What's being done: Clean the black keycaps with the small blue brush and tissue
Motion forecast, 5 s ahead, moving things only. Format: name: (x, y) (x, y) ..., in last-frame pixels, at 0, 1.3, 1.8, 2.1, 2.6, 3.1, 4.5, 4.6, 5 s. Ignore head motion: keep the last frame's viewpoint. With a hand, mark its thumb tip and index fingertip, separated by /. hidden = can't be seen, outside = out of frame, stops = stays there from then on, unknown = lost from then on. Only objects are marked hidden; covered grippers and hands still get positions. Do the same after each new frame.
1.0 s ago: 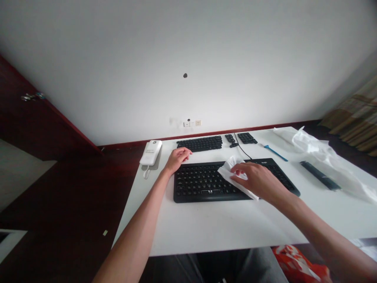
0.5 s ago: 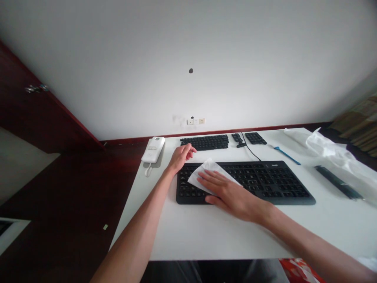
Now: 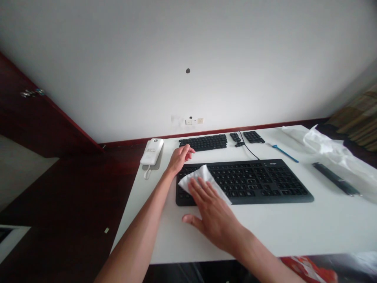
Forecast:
white tissue sheet: (201, 178) (224, 182) (231, 187) (231, 187) (232, 190) (187, 183) (204, 161) (206, 159) (208, 163)
small blue brush: (283, 152) (283, 152) (282, 149) (280, 137) (221, 162) (195, 156) (215, 138) (217, 137) (219, 138)
left hand: (190, 144)/(195, 153) (192, 145)/(194, 154) (196, 151)/(195, 155) (195, 151)/(196, 156) (188, 143)/(193, 153) unknown
right hand: (183, 219)/(187, 184) (218, 199)/(214, 177) (282, 151)/(287, 155) (269, 144)/(271, 146) (215, 172)/(217, 171) (190, 162)/(195, 162) (211, 147)/(216, 150) (212, 146)/(215, 149) (216, 148)/(217, 152)

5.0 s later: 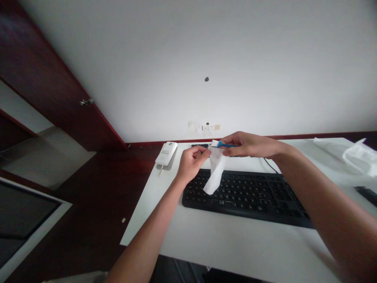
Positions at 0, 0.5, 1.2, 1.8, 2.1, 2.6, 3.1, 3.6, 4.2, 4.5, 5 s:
white tissue sheet: (214, 169) (210, 164) (190, 194) (188, 196) (185, 195) (183, 196) (191, 202) (196, 206) (191, 207) stops
small blue brush: (224, 145) (229, 143) (209, 166) (202, 180) (189, 205) (193, 208) (191, 180) (191, 180) (188, 190) stops
left hand: (212, 151)/(209, 155) (189, 156)/(186, 161) (171, 175)/(169, 176) (171, 187)/(169, 190) (171, 194)/(167, 195) (164, 193)/(163, 198) (175, 199)/(175, 196) (190, 198)/(189, 193) (201, 154)/(200, 157) (201, 156)/(198, 162) (201, 157)/(198, 163)
right hand: (220, 154)/(223, 159) (223, 153)/(232, 155) (207, 169)/(209, 166) (209, 186)/(211, 185) (198, 210)/(195, 204) (202, 205)/(203, 207) (194, 186)/(200, 191) (189, 182)/(196, 191) (188, 192)/(200, 200) stops

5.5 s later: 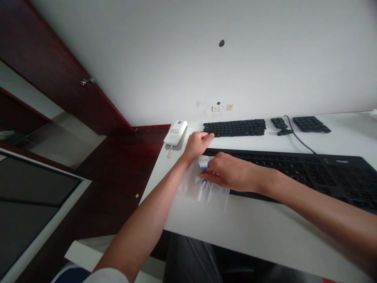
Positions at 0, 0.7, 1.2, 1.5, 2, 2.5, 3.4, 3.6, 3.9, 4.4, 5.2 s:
white tissue sheet: (203, 188) (203, 187) (204, 188) (206, 186) (206, 186) (205, 184) (197, 193) (196, 189) (207, 181) (207, 181) (202, 188)
small blue brush: (204, 171) (205, 169) (204, 168) (207, 168) (207, 166) (211, 158) (206, 157) (205, 158) (224, 139) (206, 156) (200, 172)
right hand: (203, 173)/(217, 181) (204, 173)/(217, 182) (204, 172)/(218, 181) (206, 172)/(219, 179) (206, 172)/(220, 180) (208, 162)/(211, 167) (203, 172)/(204, 173) (203, 173)/(204, 173) (220, 148)/(227, 152) (201, 161)/(207, 170) (197, 174)/(209, 182)

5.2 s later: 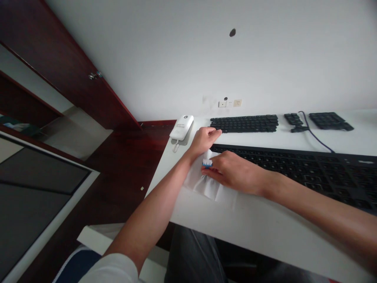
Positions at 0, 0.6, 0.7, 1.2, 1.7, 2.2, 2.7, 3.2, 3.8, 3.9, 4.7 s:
small blue brush: (207, 167) (207, 164) (207, 166) (207, 165) (208, 165) (209, 165) (213, 168) (218, 162) (214, 150) (213, 155) (210, 161)
right hand: (204, 169)/(216, 177) (204, 168)/(215, 175) (204, 168)/(216, 176) (204, 167)/(216, 175) (205, 170)/(210, 177) (207, 170)/(209, 179) (206, 175)/(213, 183) (212, 172)/(212, 177) (211, 159)/(214, 166) (210, 162)/(212, 169) (209, 167)/(215, 173)

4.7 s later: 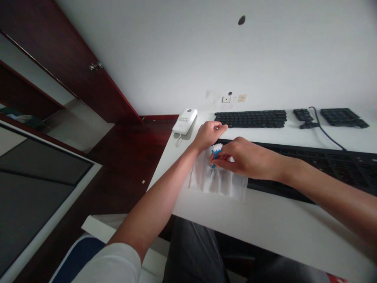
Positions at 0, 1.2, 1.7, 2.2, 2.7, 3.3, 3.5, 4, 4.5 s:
small blue brush: (215, 156) (218, 160) (217, 161) (217, 163) (213, 160) (226, 187) (233, 192) (238, 156) (233, 152)
left hand: (229, 125)/(219, 135) (228, 126)/(219, 135) (229, 126)/(219, 135) (229, 126)/(223, 134) (229, 128)/(224, 140) (236, 126)/(230, 134) (239, 127)/(233, 138) (239, 127)/(232, 138) (238, 122)/(236, 136)
right hand: (214, 161)/(219, 168) (216, 165)/(227, 173) (214, 167)/(226, 175) (214, 167)/(225, 176) (211, 166)/(218, 173) (219, 186)/(214, 185) (223, 191)/(217, 190) (227, 162)/(221, 165) (224, 159)/(225, 166)

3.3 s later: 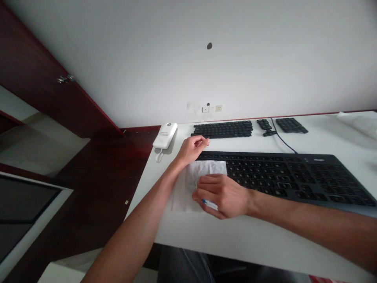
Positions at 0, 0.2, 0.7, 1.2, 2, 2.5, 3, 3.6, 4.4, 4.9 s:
white tissue sheet: (197, 185) (197, 186) (202, 191) (201, 191) (206, 186) stops
small blue brush: (206, 203) (212, 208) (213, 171) (210, 167) (246, 117) (284, 113) (282, 118) (277, 120) (272, 122) (275, 121)
right hand: (199, 203)/(195, 202) (203, 209)/(197, 208) (204, 178)/(199, 181) (202, 174)/(203, 181) (232, 123)/(227, 131) (277, 123)/(278, 125) (275, 131)/(277, 130) (272, 136)/(282, 130) (266, 136)/(281, 129) (269, 135)/(285, 129)

